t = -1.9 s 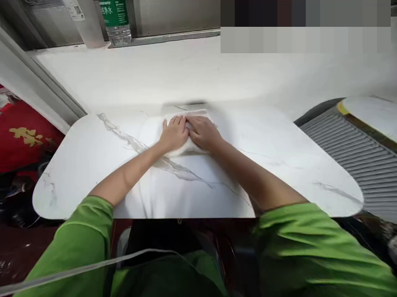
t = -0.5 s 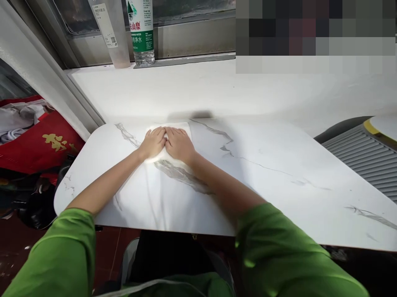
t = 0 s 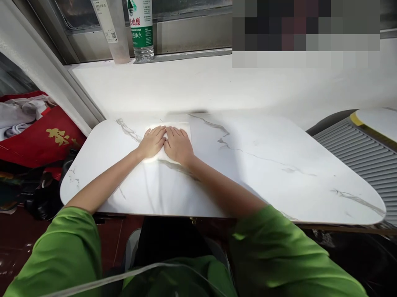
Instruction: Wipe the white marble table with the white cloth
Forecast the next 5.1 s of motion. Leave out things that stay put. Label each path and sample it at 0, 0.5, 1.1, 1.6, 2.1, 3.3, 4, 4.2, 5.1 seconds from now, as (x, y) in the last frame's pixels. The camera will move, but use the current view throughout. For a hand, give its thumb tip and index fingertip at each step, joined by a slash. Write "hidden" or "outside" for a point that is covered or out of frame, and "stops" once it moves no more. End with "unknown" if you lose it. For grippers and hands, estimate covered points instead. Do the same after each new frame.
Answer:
white cloth: (166, 144) (134, 183) (138, 133) (124, 163) (101, 176) (154, 181) (169, 132) (171, 129) (262, 181)
left hand: (163, 138)/(168, 130) (130, 178)/(137, 164) (135, 127)/(141, 121) (120, 159)/(126, 148) (98, 170)/(105, 157) (150, 174)/(154, 160) (166, 128)/(169, 121) (168, 123)/(172, 118) (269, 177)/(264, 160)
right hand: (167, 140)/(165, 130) (131, 183)/(133, 161) (137, 128)/(137, 121) (122, 162)/(124, 146) (98, 174)/(101, 156) (155, 175)/(151, 160) (171, 129)/(165, 121) (173, 124)/(169, 117) (272, 177)/(257, 155)

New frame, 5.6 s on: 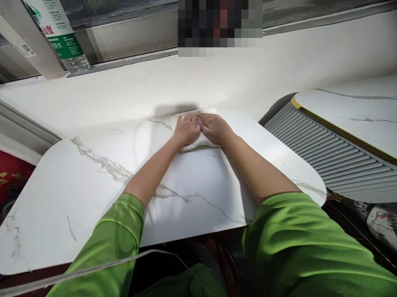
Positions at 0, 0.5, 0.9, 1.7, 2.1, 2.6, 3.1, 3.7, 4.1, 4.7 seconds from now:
white cloth: (198, 130) (193, 157) (172, 195) (151, 136) (151, 165) (144, 185) (138, 138) (125, 203) (107, 182) (111, 144)
left hand: (197, 124)/(198, 116) (191, 150)/(190, 137) (170, 188)/(171, 169) (147, 131)/(152, 125) (146, 159)/(151, 147) (140, 180)/(145, 165) (133, 134)/(138, 128) (120, 198)/(125, 178) (102, 181)/(109, 165) (105, 135)/(114, 132)
right hand: (201, 125)/(193, 116) (195, 150)/(187, 138) (175, 188)/(165, 169) (153, 133)/(147, 126) (151, 159)/(146, 147) (145, 180)/(139, 163) (138, 135)/(134, 126) (125, 199)/(121, 177) (105, 182)/(104, 164) (109, 139)/(108, 131)

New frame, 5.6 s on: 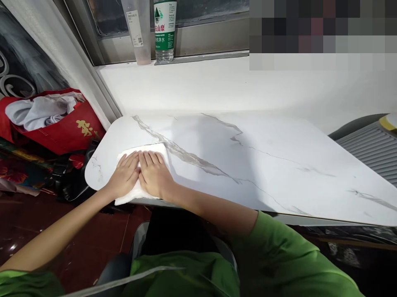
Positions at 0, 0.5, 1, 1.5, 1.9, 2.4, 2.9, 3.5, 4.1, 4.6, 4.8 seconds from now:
white cloth: (141, 172) (141, 139) (144, 124) (143, 128) (134, 151) (108, 169) (122, 139) (136, 123) (138, 137) (149, 174) (152, 169)
left hand: (138, 169)/(142, 156) (137, 134)/(141, 127) (141, 117)/(146, 114) (141, 123)/(146, 119) (131, 148)/(136, 139) (105, 164)/(112, 153) (119, 136)/(124, 129) (134, 119)/(138, 115) (136, 133)/(140, 126) (145, 170)/(151, 157) (149, 163)/(153, 151)
right hand: (139, 172)/(140, 154) (139, 136)/(139, 127) (144, 119)/(142, 115) (143, 124)/(142, 117) (132, 151)/(133, 137) (103, 167)/(108, 151) (120, 137)/(121, 128) (135, 119)/(135, 114) (138, 133)/(137, 124) (148, 173)/(147, 156) (151, 165)/(151, 149)

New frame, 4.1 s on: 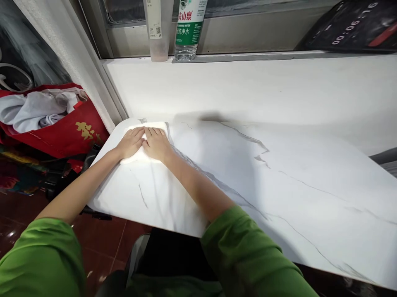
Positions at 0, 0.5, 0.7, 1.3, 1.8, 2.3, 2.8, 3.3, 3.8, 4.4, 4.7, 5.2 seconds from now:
white cloth: (145, 143) (157, 194) (159, 186) (171, 136) (175, 127) (179, 142) (202, 201) (206, 163) (207, 131) (208, 132) (218, 155) (253, 216)
left hand: (143, 139)/(147, 130) (152, 188)/(159, 171) (157, 179)/(162, 163) (168, 132)/(173, 124) (173, 121)/(177, 117) (176, 139)/(180, 130) (201, 196)/(204, 177) (204, 158)/(206, 146) (205, 125)/(208, 119) (207, 127)/(210, 119) (219, 150)/(220, 139) (258, 214)/(255, 187)
right hand: (145, 139)/(145, 128) (156, 194)/(155, 171) (160, 183)/(160, 162) (173, 133)/(171, 122) (176, 122)/(174, 115) (182, 140)/(178, 128) (207, 200)/(198, 176) (211, 159)/(202, 145) (210, 127)/(205, 117) (212, 128)/(206, 118) (226, 152)/(216, 137) (264, 217)/(247, 185)

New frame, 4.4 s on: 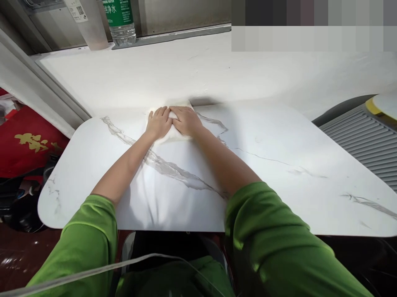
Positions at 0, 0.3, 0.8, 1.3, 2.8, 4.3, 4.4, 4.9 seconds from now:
white cloth: (171, 124) (179, 146) (207, 199) (206, 149) (217, 168) (225, 116) (225, 116) (231, 135)
left hand: (167, 118)/(170, 109) (177, 141)/(179, 129) (211, 197)/(209, 171) (207, 143)/(206, 130) (219, 162)/(216, 143) (226, 105)/(225, 100) (226, 106)/(224, 100) (234, 128)/(231, 115)
right hand: (172, 119)/(167, 110) (184, 141)/(175, 128) (214, 199)/(199, 171) (211, 145)/(200, 130) (224, 164)/(212, 144) (229, 107)/(221, 101) (229, 107)/(222, 100) (237, 130)/(229, 117)

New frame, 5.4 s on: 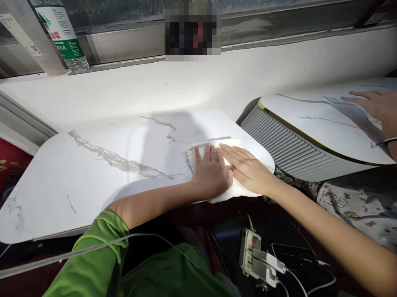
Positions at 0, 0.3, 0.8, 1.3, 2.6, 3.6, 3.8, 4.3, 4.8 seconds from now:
white cloth: (223, 168) (217, 153) (199, 125) (195, 117) (191, 167) (173, 122) (173, 122) (172, 138) (165, 177)
left hand: (227, 167)/(217, 150) (220, 149)/(213, 137) (200, 120)/(198, 113) (195, 108)/(197, 105) (193, 162)/(191, 147) (169, 116)/(172, 110) (170, 116)/(172, 110) (169, 135)/(170, 125) (164, 173)/(162, 157)
right hand: (227, 166)/(215, 147) (222, 149)/(211, 134) (202, 120)/(194, 113) (196, 109)/(191, 107) (196, 160)/(190, 146) (173, 114)/(169, 112) (174, 114)/(170, 111) (173, 134)/(168, 125) (167, 173)/(163, 158)

